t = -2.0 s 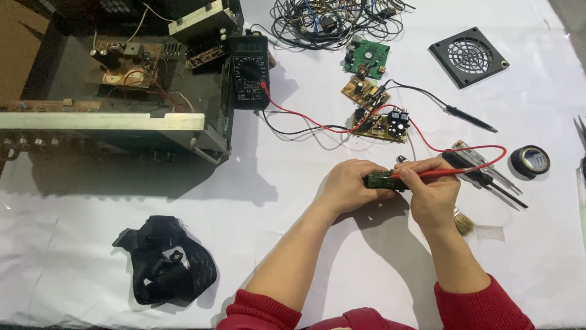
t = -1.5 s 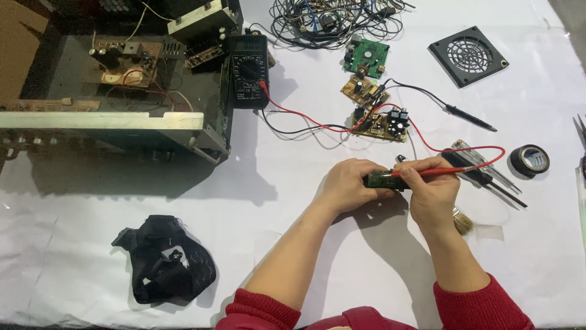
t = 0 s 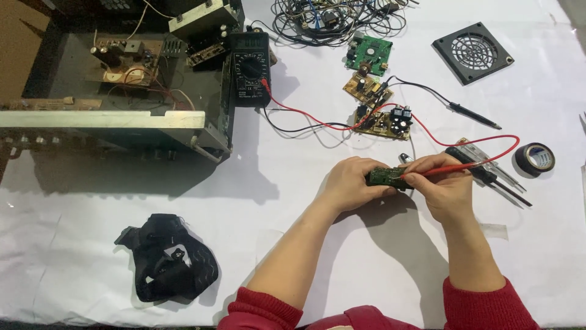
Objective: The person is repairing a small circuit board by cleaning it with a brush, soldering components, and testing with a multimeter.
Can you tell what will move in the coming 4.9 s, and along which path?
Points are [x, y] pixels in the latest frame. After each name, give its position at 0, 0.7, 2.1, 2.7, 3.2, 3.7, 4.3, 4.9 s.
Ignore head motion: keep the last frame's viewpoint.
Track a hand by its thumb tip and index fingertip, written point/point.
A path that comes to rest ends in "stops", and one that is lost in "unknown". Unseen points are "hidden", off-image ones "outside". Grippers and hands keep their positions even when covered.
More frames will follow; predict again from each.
red multimeter probe: [437, 171] [438, 170] [442, 168] [447, 168] stops
right hand: [399, 175]/[415, 171] [401, 171]/[416, 170] [405, 166]/[420, 169] [414, 165]/[426, 167] [408, 171]/[422, 168] [415, 168]/[422, 170] [418, 167]/[426, 170] [419, 166]/[428, 169]

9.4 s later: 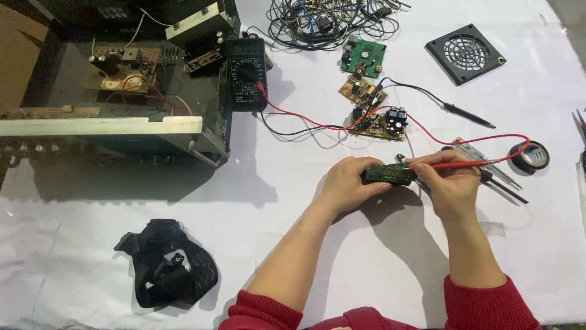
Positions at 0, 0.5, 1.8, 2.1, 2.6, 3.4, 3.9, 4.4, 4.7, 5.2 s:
right hand: [416, 162]/[423, 165] [402, 164]/[414, 164] stops

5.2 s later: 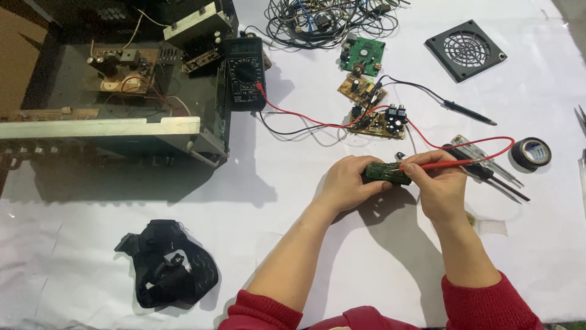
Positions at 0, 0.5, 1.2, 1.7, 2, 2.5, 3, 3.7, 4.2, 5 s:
red multimeter probe: [434, 165] [435, 165] [446, 162] [449, 158] [446, 157] [442, 159] [437, 161] [437, 168] [440, 163] [443, 164]
right hand: [404, 163]/[413, 163] [401, 163]/[411, 164] [412, 158]/[422, 159] [413, 156]/[422, 154] [412, 157]/[420, 153] [404, 163]/[415, 158] [403, 165]/[411, 160] [401, 173]/[408, 164] [401, 164]/[410, 158] [402, 165]/[409, 161]

